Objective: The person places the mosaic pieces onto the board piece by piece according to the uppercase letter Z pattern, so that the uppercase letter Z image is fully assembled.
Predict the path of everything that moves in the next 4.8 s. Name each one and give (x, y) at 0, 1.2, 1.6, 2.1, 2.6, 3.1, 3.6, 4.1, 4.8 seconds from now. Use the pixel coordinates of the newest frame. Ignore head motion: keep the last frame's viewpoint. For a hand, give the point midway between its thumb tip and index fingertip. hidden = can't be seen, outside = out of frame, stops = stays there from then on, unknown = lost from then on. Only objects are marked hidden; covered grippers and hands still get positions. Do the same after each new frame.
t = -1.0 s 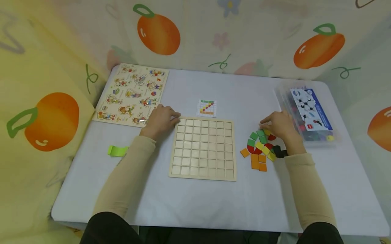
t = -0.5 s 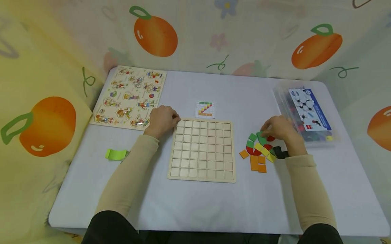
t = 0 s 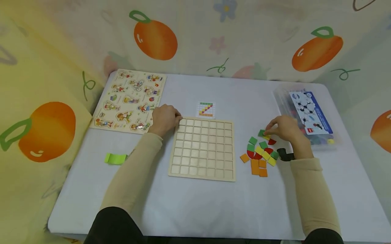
green square tile: (261, 134) (205, 117) (191, 114) stops
green square tile: (253, 141) (253, 141) (253, 141) (253, 141) (253, 141) (253, 141) (251, 140) (245, 132) (200, 116)
left hand: (177, 117) (177, 127) (176, 127) unknown
right hand: (261, 132) (205, 116) (190, 113) (188, 114) (191, 114) (237, 127) (247, 140) (240, 129) (195, 114)

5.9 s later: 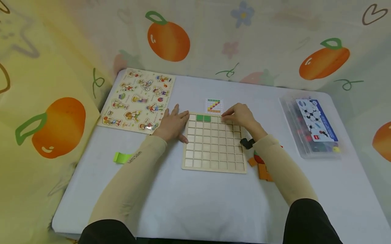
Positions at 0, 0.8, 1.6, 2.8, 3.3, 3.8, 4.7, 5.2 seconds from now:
green square tile: hidden (269, 149) hidden (215, 120) stops
green square tile: (282, 160) (282, 160) (282, 160) hidden hidden (283, 161) (259, 135) (226, 119)
right hand: (219, 117) (266, 149) unknown

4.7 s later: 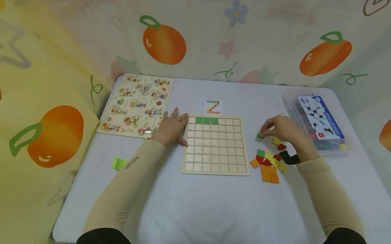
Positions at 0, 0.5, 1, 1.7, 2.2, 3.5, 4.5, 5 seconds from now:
green square tile: (261, 136) (225, 120) (222, 122) stops
green square tile: (261, 153) (261, 153) (261, 153) (261, 153) (260, 153) (229, 122) stops
right hand: (257, 135) (220, 118) (217, 120) (255, 151) (256, 155) (225, 121) (265, 142) (275, 148)

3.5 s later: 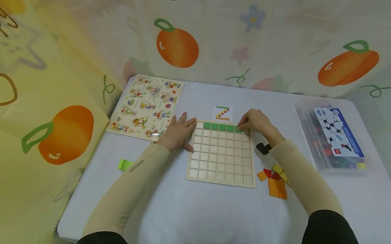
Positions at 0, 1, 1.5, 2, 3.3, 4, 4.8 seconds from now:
red quarter-circle tile: (293, 159) (293, 159) (291, 158) hidden (238, 135) stops
right hand: (234, 128) (275, 153) (286, 159) unknown

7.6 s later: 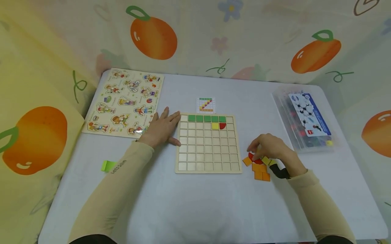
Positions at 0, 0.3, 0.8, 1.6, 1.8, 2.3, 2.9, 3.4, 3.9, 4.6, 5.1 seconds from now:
red quarter-circle tile: (251, 156) (251, 154) (240, 141) (218, 134) stops
yellow square tile: (259, 153) (259, 153) (259, 153) (259, 153) (259, 153) (259, 153) (259, 153) (258, 152) (242, 137) (208, 134) (208, 134)
right hand: (246, 155) (246, 154) (235, 141) (217, 131) (215, 132) (213, 131) (247, 140) (252, 154) (239, 135) (205, 132) (204, 131)

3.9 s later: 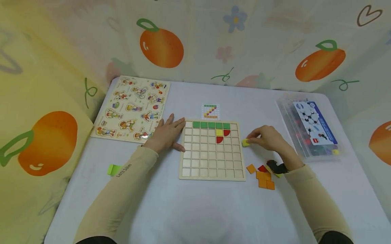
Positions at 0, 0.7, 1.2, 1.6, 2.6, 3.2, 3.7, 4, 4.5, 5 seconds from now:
yellow square tile: (246, 143) (212, 139) stops
red quarter-circle tile: hidden hidden hidden hidden (270, 158) (261, 150) (219, 146) (213, 146) stops
right hand: (243, 141) (209, 138) (208, 137) (222, 134) (264, 158) (253, 148) (218, 145) (211, 144) (211, 144) (241, 146)

